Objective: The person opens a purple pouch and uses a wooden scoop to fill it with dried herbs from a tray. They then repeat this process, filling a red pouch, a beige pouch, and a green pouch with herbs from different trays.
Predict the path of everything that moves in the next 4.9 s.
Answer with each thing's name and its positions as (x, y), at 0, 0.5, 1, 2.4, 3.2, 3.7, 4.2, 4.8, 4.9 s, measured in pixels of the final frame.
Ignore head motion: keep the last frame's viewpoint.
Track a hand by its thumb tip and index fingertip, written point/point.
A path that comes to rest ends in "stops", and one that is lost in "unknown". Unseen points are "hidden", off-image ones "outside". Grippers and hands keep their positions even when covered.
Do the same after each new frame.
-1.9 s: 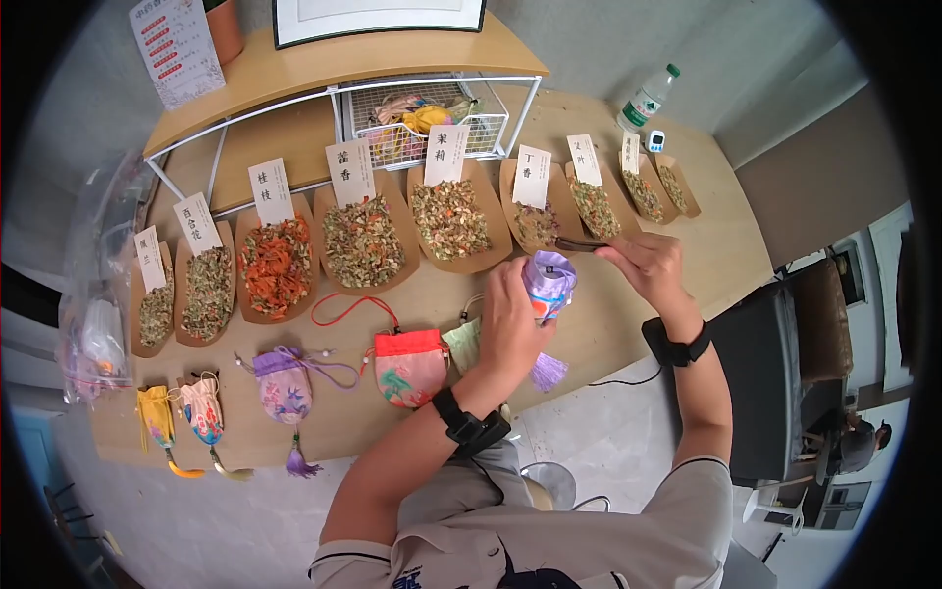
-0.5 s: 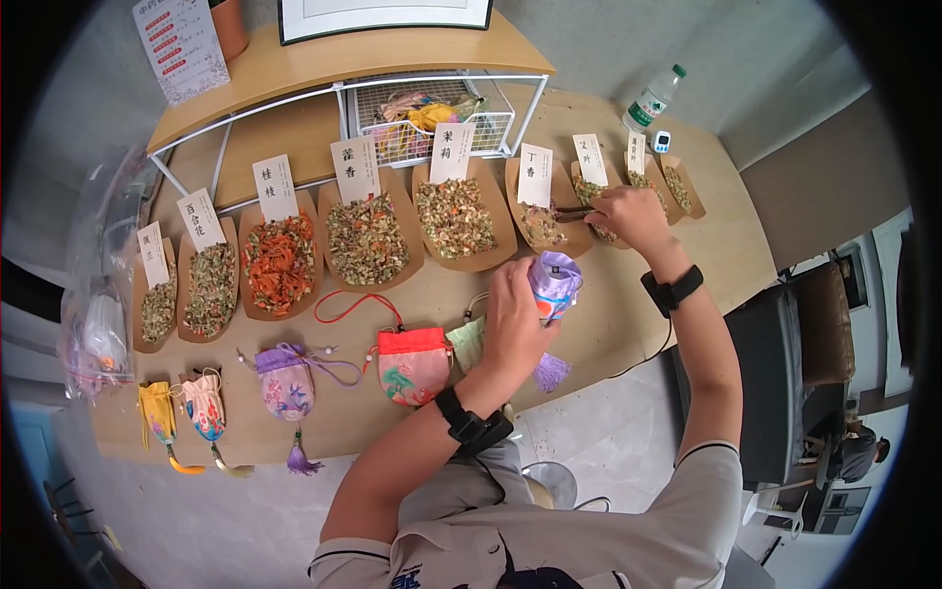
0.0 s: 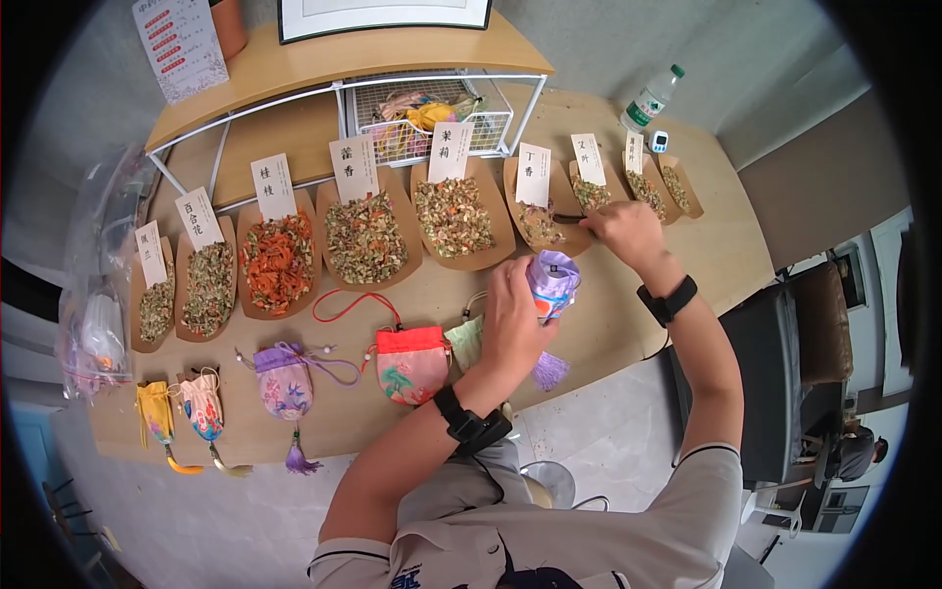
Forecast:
dark wooden tongs (scoop): (575, 221) (590, 241) (591, 247) (567, 213) (594, 242) (570, 198) (568, 201) (593, 229) (594, 254)
right hand: (585, 224)/(603, 228) (604, 247)/(616, 241) (606, 256)/(617, 239) (574, 219)/(590, 223) (606, 251)/(616, 241) (579, 206)/(597, 205) (578, 207)/(591, 210) (608, 238)/(621, 238) (609, 260)/(624, 255)

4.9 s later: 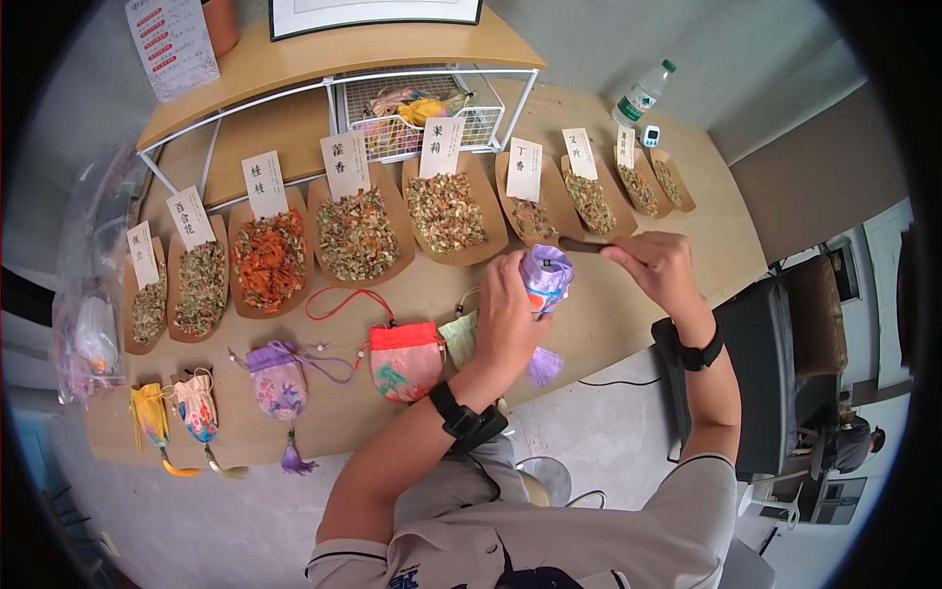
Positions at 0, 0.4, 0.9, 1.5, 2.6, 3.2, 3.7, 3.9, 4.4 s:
dark wooden tongs (scoop): (587, 247) (592, 224) (563, 215) (562, 216) (577, 219) (579, 215) (557, 209) (555, 212) (581, 222)
right hand: (603, 253)/(617, 248) (601, 239)/(615, 231) (571, 226)/(583, 218) (570, 224)/(582, 216) (588, 229)/(600, 226) (584, 226)/(601, 222) (563, 218)/(580, 217) (564, 219)/(582, 222) (593, 231)/(607, 231)

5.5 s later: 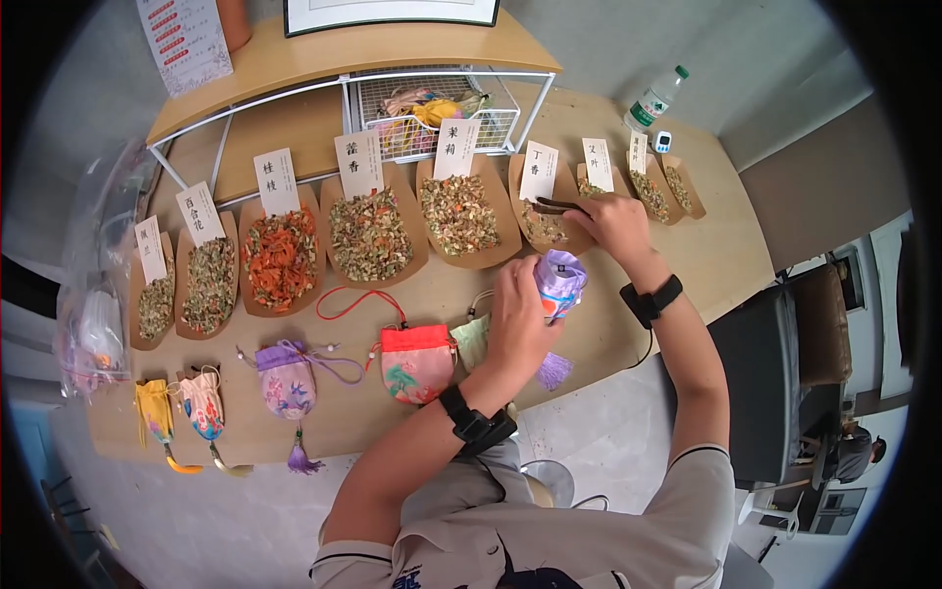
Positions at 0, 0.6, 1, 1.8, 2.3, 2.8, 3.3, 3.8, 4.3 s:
dark wooden tongs (scoop): (562, 208) (558, 214) (592, 238) (554, 209) (552, 206) (555, 202) (589, 262) (576, 232) (558, 227)
right hand: (569, 215)/(587, 215) (570, 223)/(579, 226) (605, 247)/(616, 243) (564, 221)/(577, 213) (558, 215)/(571, 208) (563, 211)/(578, 213) (604, 270)/(617, 260) (584, 244)/(599, 234) (565, 239)/(580, 231)

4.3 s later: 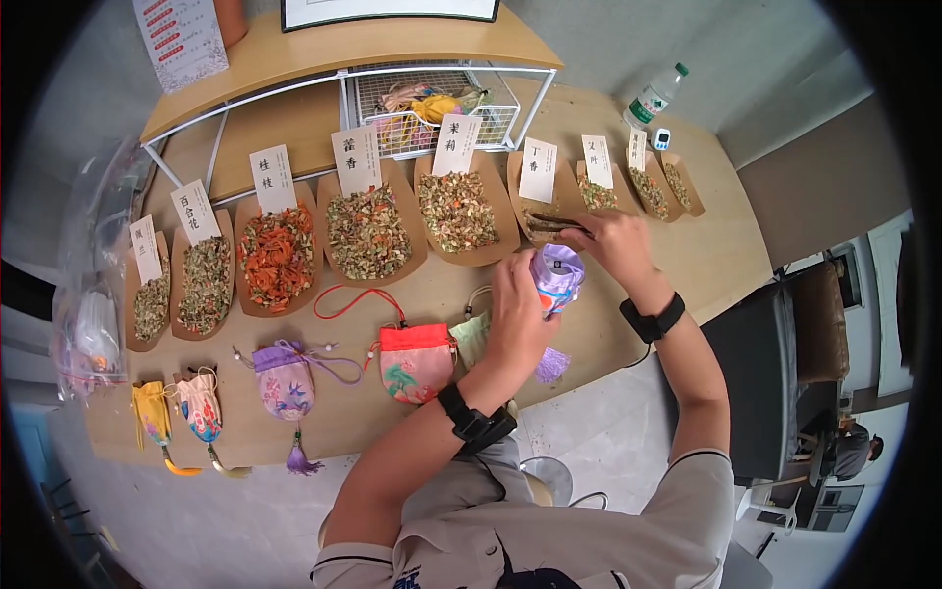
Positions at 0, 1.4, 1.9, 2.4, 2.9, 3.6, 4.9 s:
dark wooden tongs (scoop): (558, 224) (560, 228) (595, 248) (603, 245) (577, 236) (583, 227) (582, 242)
right hand: (565, 236)/(580, 228) (567, 236)/(589, 243) (607, 256)/(622, 254) (609, 258)/(627, 250) (583, 248)/(604, 246) (592, 237)/(607, 239) (587, 251)/(611, 256)

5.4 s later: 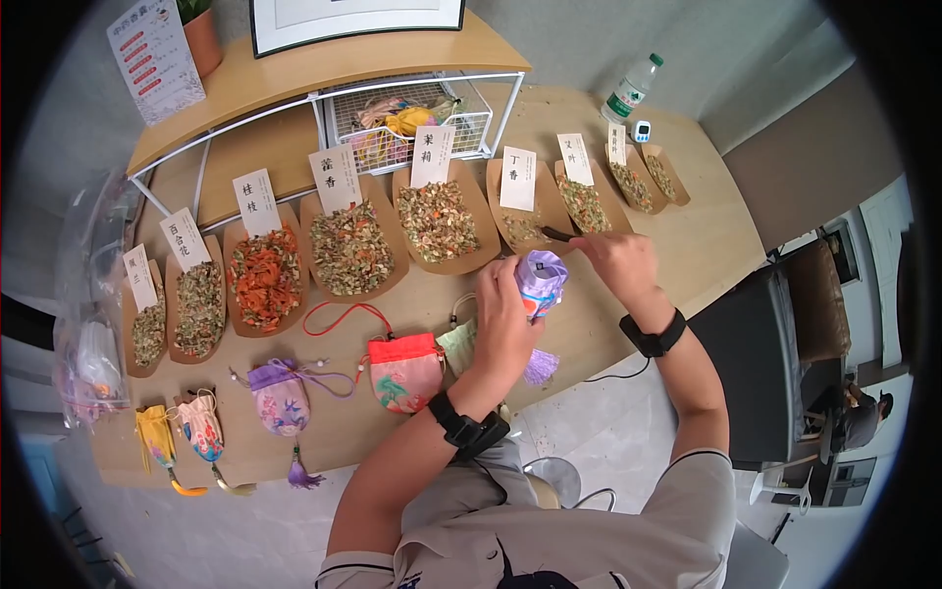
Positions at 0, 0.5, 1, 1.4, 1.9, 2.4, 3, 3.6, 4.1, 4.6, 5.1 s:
dark wooden tongs (scoop): (565, 237) (574, 263) (563, 227) (559, 231) (570, 227) (580, 253) (540, 236) (531, 218) (529, 217) (565, 237) (575, 228)
right hand: (574, 244)/(594, 253) (588, 272)/(606, 267) (570, 238)/(592, 238) (566, 239)/(587, 244) (580, 233)/(594, 233) (590, 264)/(605, 257) (548, 242)/(568, 240) (544, 226)/(562, 217) (540, 224)/(561, 222) (580, 241)/(596, 239) (586, 239)/(599, 227)

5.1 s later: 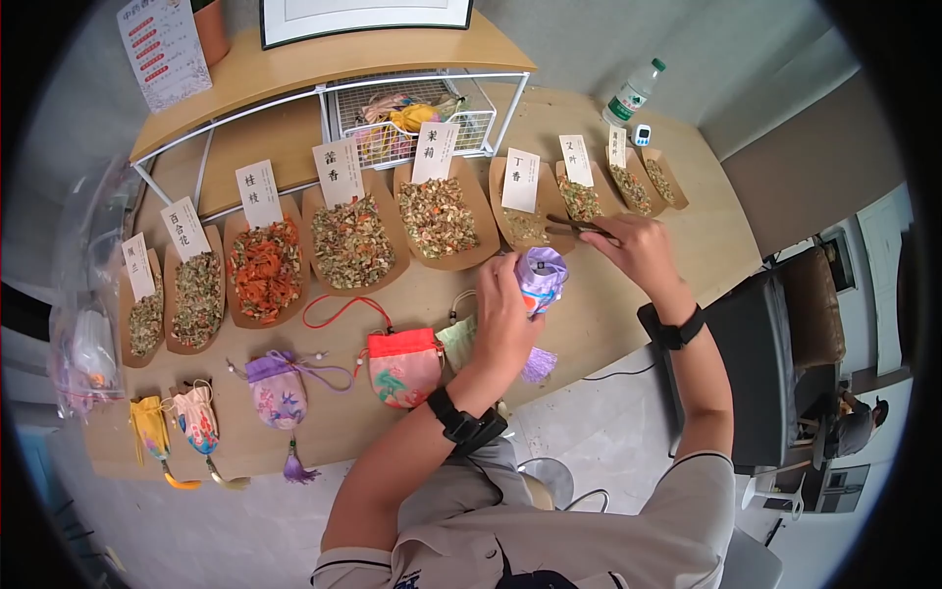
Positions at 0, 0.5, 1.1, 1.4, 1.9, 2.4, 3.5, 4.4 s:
purple drawstring pouch with orange and blue pattern: (540, 281) (539, 281) (540, 280) (538, 281) (542, 280) (541, 282) (559, 312) (567, 333)
dark wooden tongs (scoop): (575, 227) (548, 220) (559, 219) (576, 256) (562, 219) (535, 219) (568, 230) (568, 230)
left hand: (535, 308)/(517, 253) (535, 309)/(516, 252) (534, 309)/(516, 253) (534, 308)/(516, 252) (536, 307)/(518, 253) (538, 307)/(518, 251) (534, 310)/(536, 293) (528, 325)/(527, 317)
right hand: (586, 239)/(598, 227) (558, 229)/(571, 226) (573, 228)/(583, 227) (592, 264)/(603, 256) (571, 229)/(580, 219) (543, 230)/(547, 209) (584, 317)/(592, 291) (609, 324)/(603, 323)

